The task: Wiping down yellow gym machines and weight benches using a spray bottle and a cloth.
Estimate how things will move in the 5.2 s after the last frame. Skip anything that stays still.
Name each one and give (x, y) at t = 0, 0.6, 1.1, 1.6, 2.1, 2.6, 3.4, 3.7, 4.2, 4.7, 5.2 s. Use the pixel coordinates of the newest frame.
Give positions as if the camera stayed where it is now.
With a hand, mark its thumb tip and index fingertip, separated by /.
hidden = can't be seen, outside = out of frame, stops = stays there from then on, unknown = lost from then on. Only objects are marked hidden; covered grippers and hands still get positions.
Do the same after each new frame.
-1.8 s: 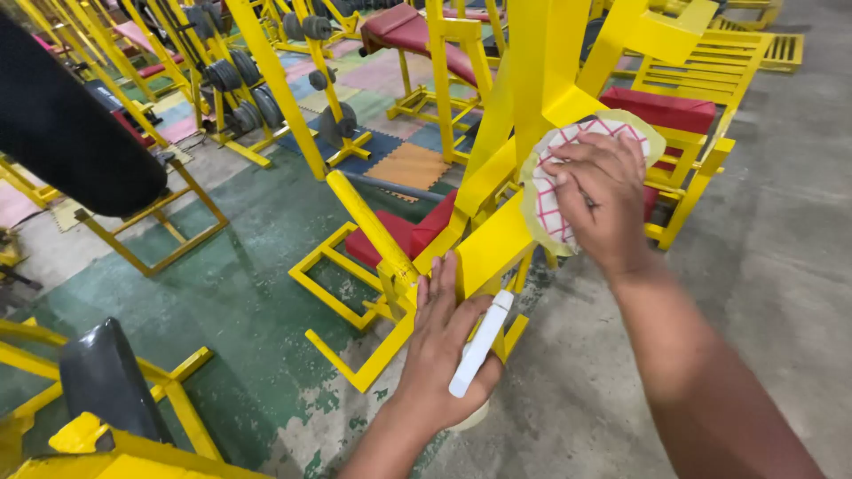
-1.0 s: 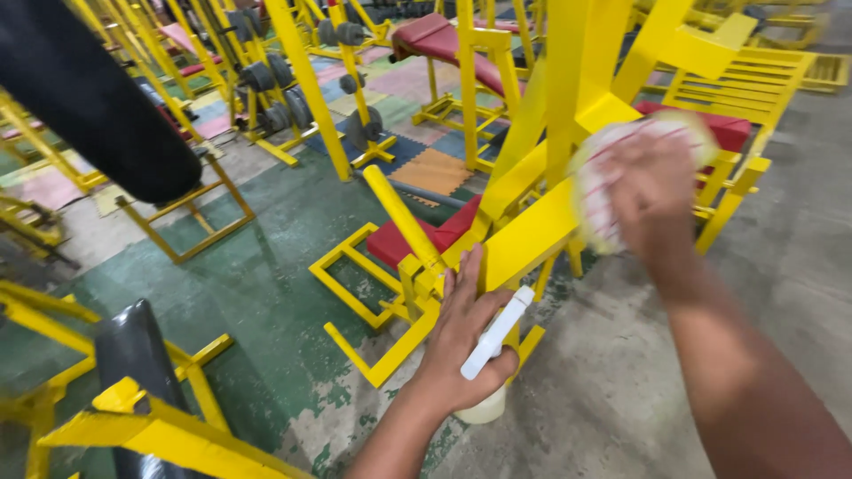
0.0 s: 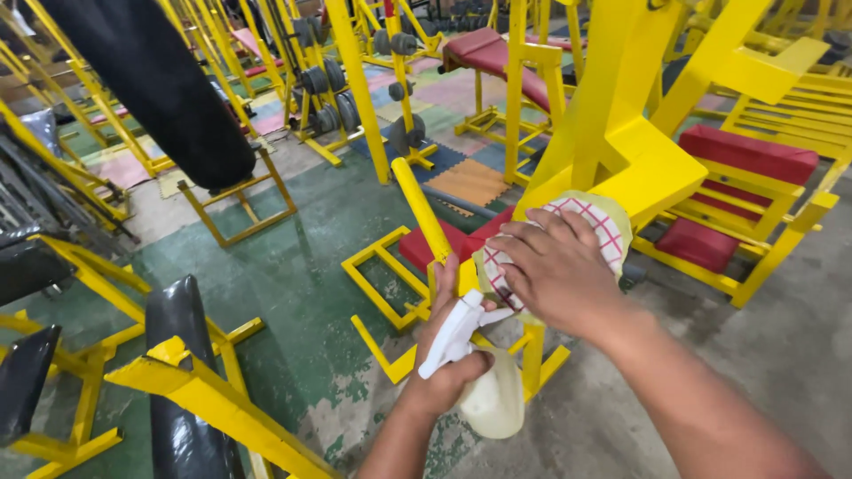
white spray bottle: (477, 366) (469, 367) (466, 385) (461, 361) (493, 373) (499, 369) (511, 365) (515, 348) (418, 377) (440, 372) (416, 384)
red-checked white cloth with yellow edge: (559, 246) (555, 244) (543, 247) (540, 229) (565, 204) (592, 205) (603, 204) (601, 215) (586, 209) (505, 269) (568, 234)
left hand: (483, 362)/(487, 301) (469, 366)/(471, 264) (480, 392)/(498, 333) (474, 365)/(488, 305) (514, 380)/(545, 324) (528, 366)/(558, 310) (533, 360)/(555, 299) (536, 345)/(546, 279) (425, 366)/(427, 315) (446, 366)/(442, 310) (424, 382)/(426, 326)
right hand: (506, 275)/(493, 242) (473, 252)/(492, 252) (468, 254)/(484, 247) (480, 227)/(491, 226) (533, 201)/(540, 200) (581, 200)/(580, 191) (616, 186)/(628, 177) (608, 211)/(634, 185) (591, 225)/(618, 195) (489, 291)/(506, 270) (561, 249)/(582, 230)

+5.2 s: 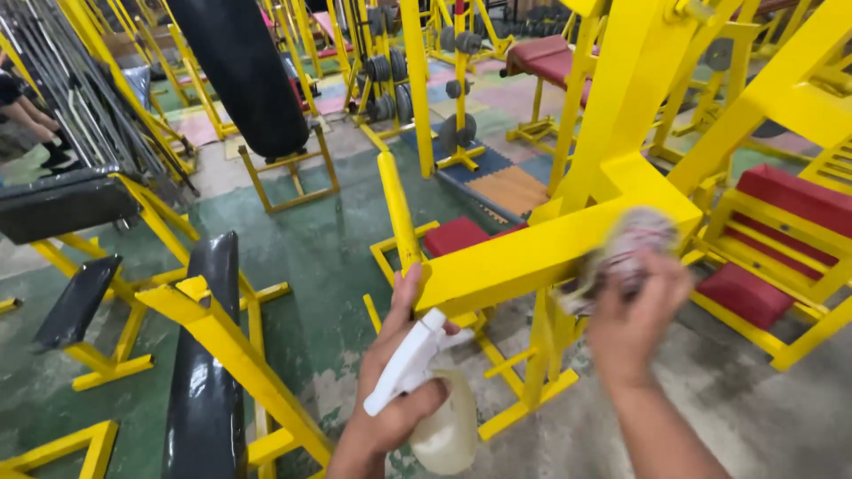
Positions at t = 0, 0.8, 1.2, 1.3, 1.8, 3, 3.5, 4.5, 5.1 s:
white spray bottle: (429, 391) (442, 417) (438, 420) (437, 423) (428, 431) (453, 429) (461, 449) (696, 466) (633, 349)
red-checked white cloth with yellow edge: (623, 259) (572, 278) (600, 255) (564, 275) (593, 271) (530, 284) (569, 324) outside (709, 304)
left hand: (437, 392)/(449, 333) (457, 428)/(477, 363) (452, 432)/(474, 378) (453, 435)/(471, 375) (444, 436)/(464, 386) (473, 425)/(496, 362) (475, 445)/(509, 393) (722, 463)/(715, 377) (655, 342)/(644, 301)
right hand: (613, 275)/(641, 257) (572, 300)/(581, 271) (574, 256)/(594, 228) (518, 279)/(532, 248) (560, 271)/(570, 244) (518, 300)/(514, 281) (590, 318)/(584, 297) outside (734, 275)/(715, 269)

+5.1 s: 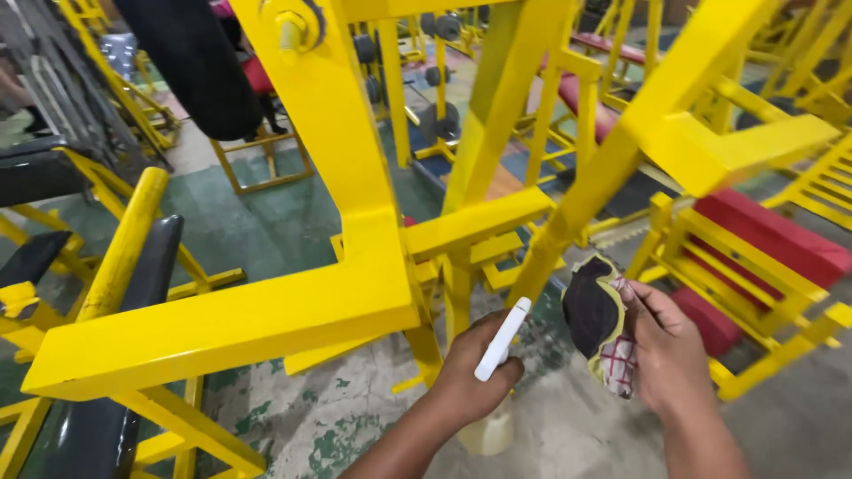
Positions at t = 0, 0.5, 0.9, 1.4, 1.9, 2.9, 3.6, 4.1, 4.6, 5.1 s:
white spray bottle: (495, 373) (515, 294) (542, 275) (545, 259) (545, 258) (541, 262) (513, 271) (511, 283) (498, 275) (501, 272)
red-checked white cloth with yellow edge: (602, 323) (577, 242) (579, 186) (535, 191) (551, 183) (558, 181) (510, 212) (448, 231) (532, 216) (588, 143)
left hand: (517, 367)/(521, 317) (541, 276)/(526, 246) (564, 255)/(546, 230) (566, 234)/(544, 212) (558, 234)/(537, 210) (538, 238)/(512, 221) (512, 245)/(489, 223) (521, 260)/(499, 226) (508, 245)/(481, 224) (509, 254)/(495, 226)
right hand: (630, 293)/(615, 283) (582, 218)/(578, 213) (585, 171)/(581, 167) (531, 211)/(524, 195) (545, 209)/(543, 180) (548, 206)/(553, 178) (512, 248)/(499, 206) (456, 252)/(431, 215) (528, 233)/(522, 217) (577, 156)/(605, 123)

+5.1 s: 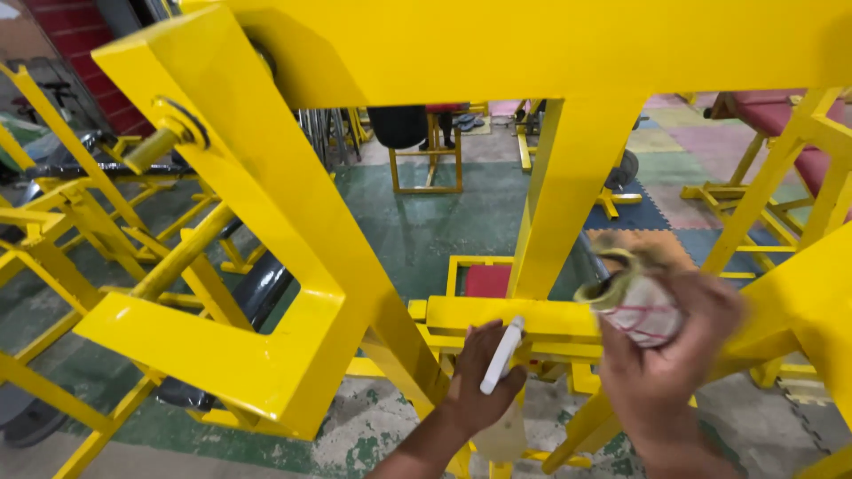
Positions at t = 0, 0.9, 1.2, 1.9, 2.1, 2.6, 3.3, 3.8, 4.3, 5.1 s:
white spray bottle: (501, 391) (497, 387) (504, 378) (516, 410) (531, 409) (543, 445) outside outside outside (764, 455)
red-checked white cloth with yellow edge: (634, 295) (518, 295) (532, 306) (552, 333) (559, 341) (565, 389) (528, 419) outside outside outside
left hand: (520, 373)/(516, 334) (513, 369)/(497, 333) (518, 360)/(511, 320) (537, 391)/(531, 352) (542, 392)/(541, 352) (544, 441)/(555, 385) outside/(507, 452) outside outside (767, 432)/(774, 373)
right hand: (612, 306)/(667, 278) (524, 325)/(512, 285) (534, 340)/(518, 301) (551, 363)/(535, 339) (576, 376)/(556, 344) (587, 384)/(569, 372) (560, 416)/(528, 408) outside/(743, 467) outside outside

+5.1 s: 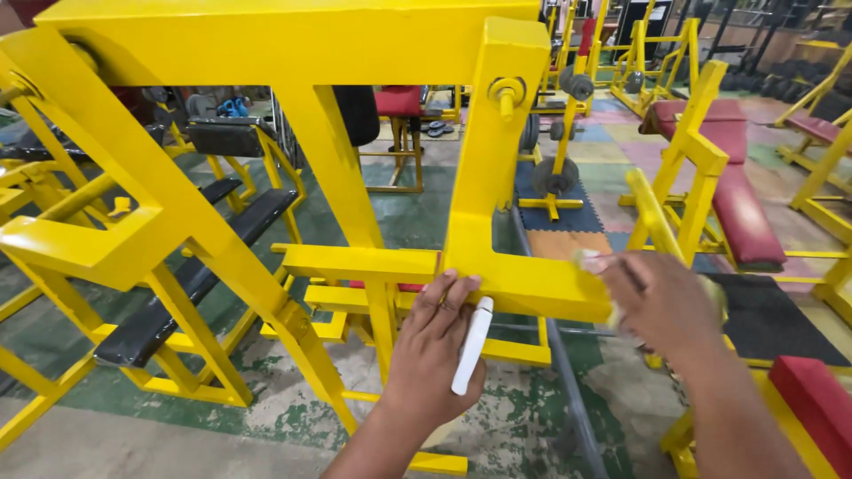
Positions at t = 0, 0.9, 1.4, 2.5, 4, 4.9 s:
white spray bottle: (461, 366) (632, 408) (593, 382) (607, 390) (457, 396) (443, 407)
red-checked white cloth with yellow edge: (639, 293) (657, 273) (730, 296) (639, 230) (609, 333) (445, 230)
left hand: (472, 350)/(477, 303) (658, 407)/(677, 341) (625, 383)/(628, 330) (621, 386)/(629, 327) (473, 389)/(484, 332) (469, 415)/(479, 356)
right hand: (607, 271)/(611, 263) (658, 277)/(669, 258) (766, 270)/(742, 274) (646, 211)/(646, 197) (557, 346)/(566, 304) (430, 254)/(417, 227)

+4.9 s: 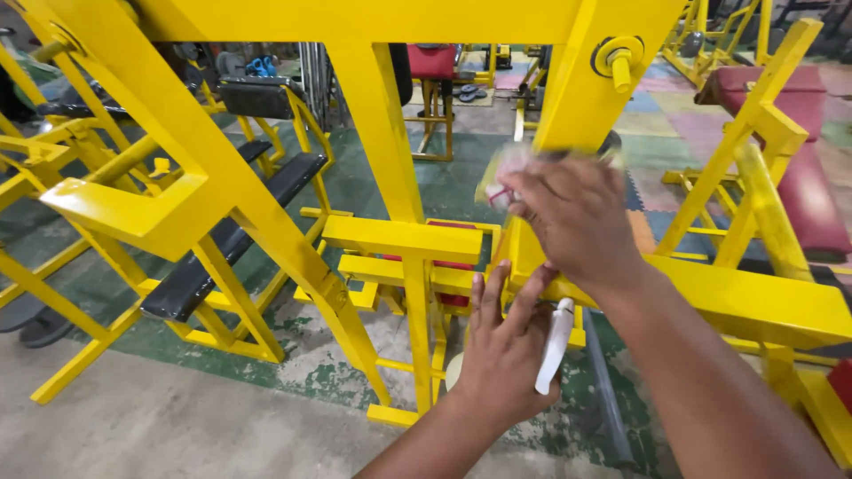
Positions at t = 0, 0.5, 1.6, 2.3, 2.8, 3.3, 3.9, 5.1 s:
white spray bottle: (519, 359) (520, 353) (540, 363) (555, 379) (533, 372) (537, 372) (532, 372) outside
red-checked white cloth with yellow edge: (539, 180) (640, 242) (682, 285) (685, 304) (671, 291) (696, 285) (797, 302) outside
left hand: (545, 370)/(562, 313) (541, 355)/(552, 313) (569, 363)/(574, 321) (579, 371)/(602, 323) (564, 375)/(566, 334) (554, 376)/(568, 329) (551, 362)/(559, 321) outside
right hand: (518, 205)/(510, 174) (625, 283)/(609, 244) (627, 315)/(648, 284) (626, 324)/(658, 295) (620, 319)/(622, 291) (644, 304)/(662, 262) (759, 328)/(766, 305) outside/(614, 469)

